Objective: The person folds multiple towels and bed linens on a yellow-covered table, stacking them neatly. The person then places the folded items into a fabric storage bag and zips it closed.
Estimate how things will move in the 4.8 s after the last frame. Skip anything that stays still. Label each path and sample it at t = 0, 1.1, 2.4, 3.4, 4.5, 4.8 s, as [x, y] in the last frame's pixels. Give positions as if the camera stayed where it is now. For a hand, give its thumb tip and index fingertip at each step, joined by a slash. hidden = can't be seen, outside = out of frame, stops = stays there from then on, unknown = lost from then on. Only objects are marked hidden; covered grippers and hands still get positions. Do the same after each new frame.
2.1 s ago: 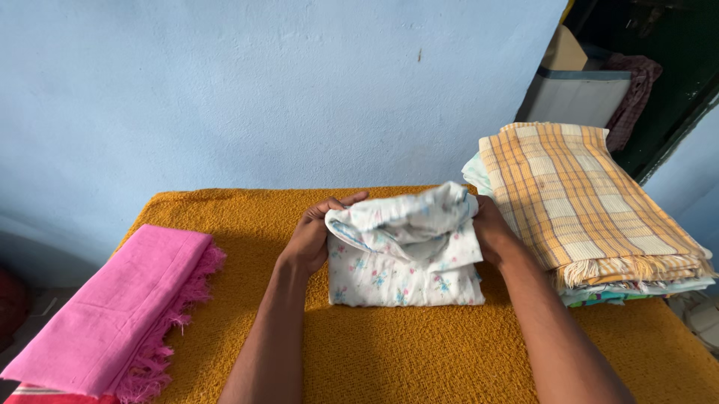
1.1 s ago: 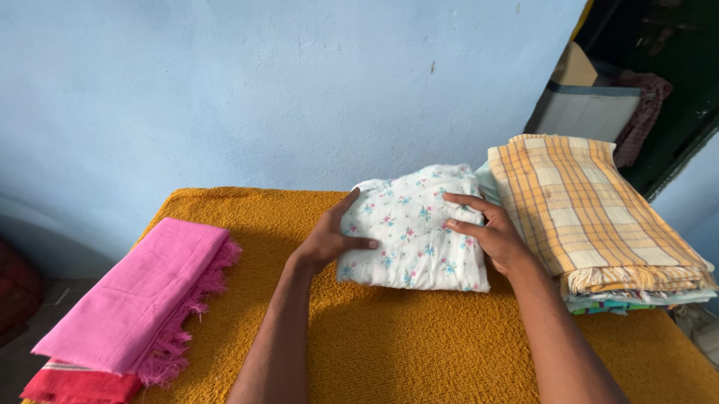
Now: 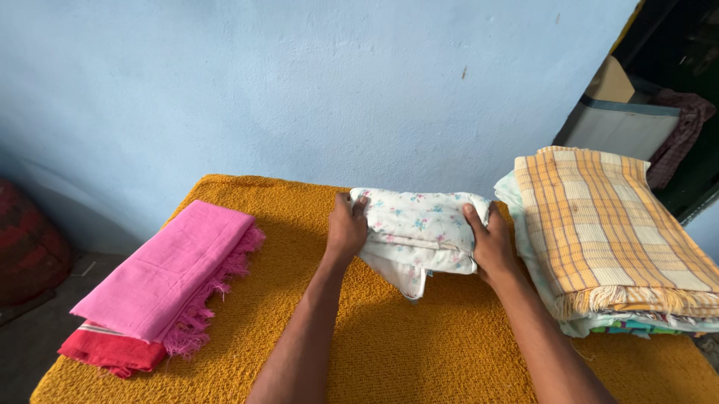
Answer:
white floral cloth: [418, 233] [360, 228] [323, 210] [329, 216] stops
orange and cream plaid fringed towel: [610, 230] [610, 230] [610, 230] [614, 199] [460, 278] [459, 278]
left hand: [365, 198]/[353, 201] [342, 187]/[318, 159] [300, 246]/[300, 206] [458, 255]/[458, 231] [405, 216]/[423, 218] [409, 215]/[413, 205]
right hand: [467, 205]/[464, 207] [424, 216]/[421, 205] [391, 213]/[414, 193] [613, 199]/[605, 192] [497, 222]/[490, 231] [492, 223]/[516, 185]

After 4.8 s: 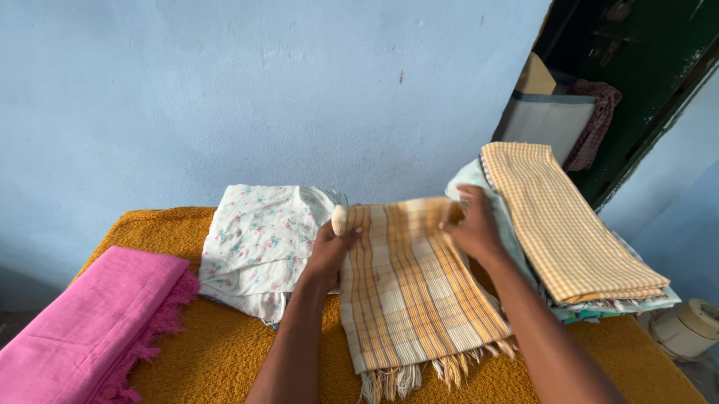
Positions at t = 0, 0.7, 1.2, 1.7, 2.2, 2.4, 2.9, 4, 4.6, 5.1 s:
orange and cream plaid fringed towel: [416, 287] [414, 318] [411, 324] [419, 301] [255, 271] [111, 287] [78, 304] [88, 312] stops
left hand: [359, 229]/[362, 217] [345, 212]/[384, 218] [386, 324]/[367, 302] [381, 305]/[382, 265] [175, 279]/[138, 235] [14, 337]/outside [37, 356]/outside [198, 286]/[129, 267] [439, 270]/[418, 244] [432, 283]/[423, 257]
right hand: [442, 227]/[460, 187] [446, 295]/[420, 284] [419, 298]/[419, 264] [441, 281]/[487, 241] [324, 217]/[324, 202] [185, 212]/[202, 188] [125, 247]/[124, 224] [270, 237]/[283, 213] [500, 235]/[532, 206] [521, 221]/[531, 219]

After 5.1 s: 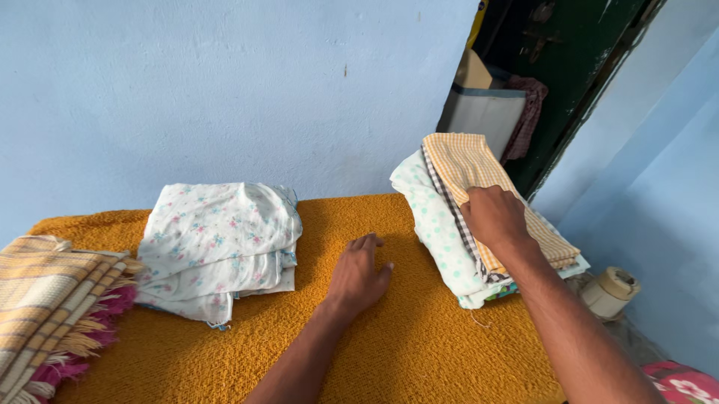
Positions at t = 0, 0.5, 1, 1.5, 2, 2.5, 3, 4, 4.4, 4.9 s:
yellow gingham towel: [489, 196] [349, 296] [388, 266] [383, 274] [359, 258] [347, 269] [349, 254] [346, 285] [355, 315] [355, 315]
left hand: [389, 267]/[380, 244] [290, 214]/[330, 209] [343, 225]/[311, 210] [365, 215]/[368, 212] [279, 211]/[298, 216] [285, 206]/[283, 208] [266, 200]/[269, 192] [282, 273]/[271, 281] [264, 318]/[259, 279] [314, 301]/[262, 281]
right hand: [465, 204]/[474, 202] [340, 259]/[352, 254] [392, 227]/[387, 227] [376, 227]/[362, 216] [413, 221]/[403, 210] [379, 197]/[379, 197] [421, 206]/[416, 193] [397, 261]/[404, 259] [420, 286]/[432, 254] [393, 288]/[425, 256]

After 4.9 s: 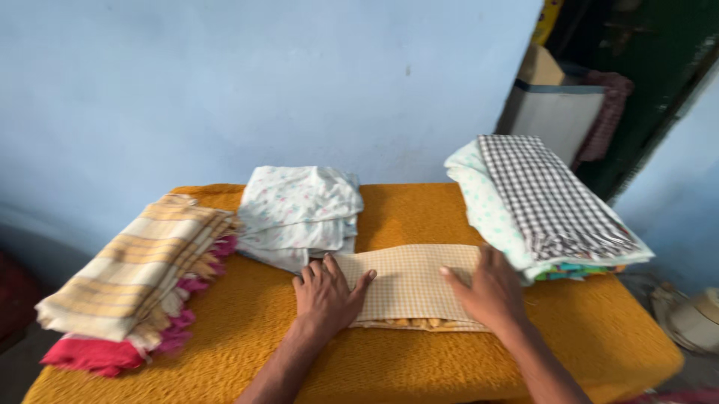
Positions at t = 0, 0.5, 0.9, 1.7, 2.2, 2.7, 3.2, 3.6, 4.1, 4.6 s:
yellow gingham towel: [410, 285] [411, 278] [292, 220] [158, 272] [147, 251] stops
black and white checked towel: [547, 199] [547, 199] [547, 199] [547, 199] [547, 199] [547, 199] [547, 199] [547, 199] [540, 184] [535, 186]
left hand: [373, 273]/[330, 252] [340, 279]/[337, 247] [226, 272]/[186, 220] [96, 333]/[59, 321] [150, 289]/[108, 260] [182, 275]/[149, 249] [408, 236]/[393, 209] [409, 251]/[397, 224] stops
right hand: [447, 270]/[480, 245] [458, 257]/[459, 250] [371, 168]/[379, 144] [177, 192]/[176, 185] [155, 245]/[162, 211] [275, 200]/[290, 183] [478, 195]/[507, 171] [515, 228]/[553, 199] [507, 211]/[535, 191] [511, 213]/[536, 198]

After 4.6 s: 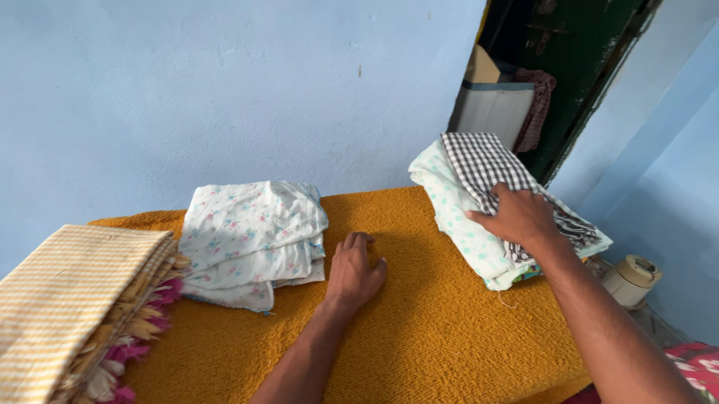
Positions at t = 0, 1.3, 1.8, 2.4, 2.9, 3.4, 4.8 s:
black and white checked towel: [503, 185] [407, 274] [390, 252] [381, 259] [392, 266] [391, 255] [378, 252]
left hand: [380, 261]/[369, 240] [345, 224]/[347, 231] [343, 204]/[366, 201] [342, 223]/[368, 224] [370, 233]/[367, 208] [329, 217]/[342, 220] [297, 219]/[295, 216]
right hand: [476, 211]/[496, 194] [409, 231]/[405, 226] [360, 213]/[350, 205] [384, 201]/[373, 204] [368, 216]/[371, 210] [435, 192]/[419, 194] [449, 220]/[449, 207]

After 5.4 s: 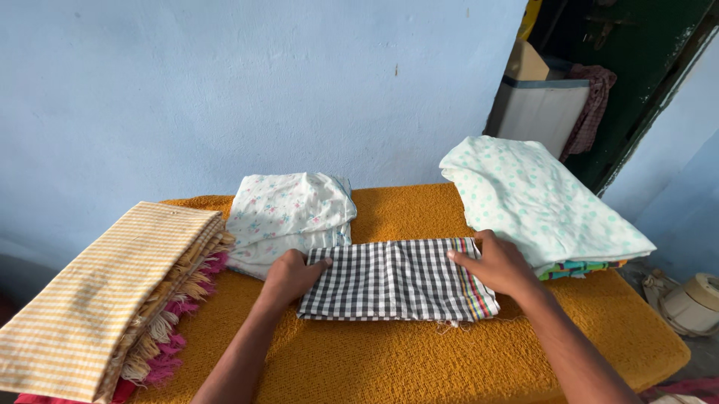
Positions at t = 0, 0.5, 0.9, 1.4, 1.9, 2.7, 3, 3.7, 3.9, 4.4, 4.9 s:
black and white checked towel: [395, 281] [402, 269] [404, 271] [424, 288] [409, 290] [291, 230] [93, 251] [90, 272] stops
left hand: [326, 263]/[309, 281] [321, 244]/[321, 239] [335, 275]/[324, 240] [386, 297]/[371, 260] [357, 273]/[327, 245] [223, 280]/[186, 225] [104, 323]/outside [145, 294]/[100, 263] [142, 296]/[99, 266] [317, 261]/[306, 240] [504, 257]/[503, 215]
right hand: [456, 254]/[479, 239] [469, 230]/[473, 225] [470, 242]/[479, 222] [390, 295]/[387, 267] [445, 269]/[476, 239] [363, 181]/[371, 169] [168, 164]/[156, 147] [152, 233]/[163, 207] [213, 220]/[220, 196] [363, 232]/[373, 200] [553, 213]/[597, 206]

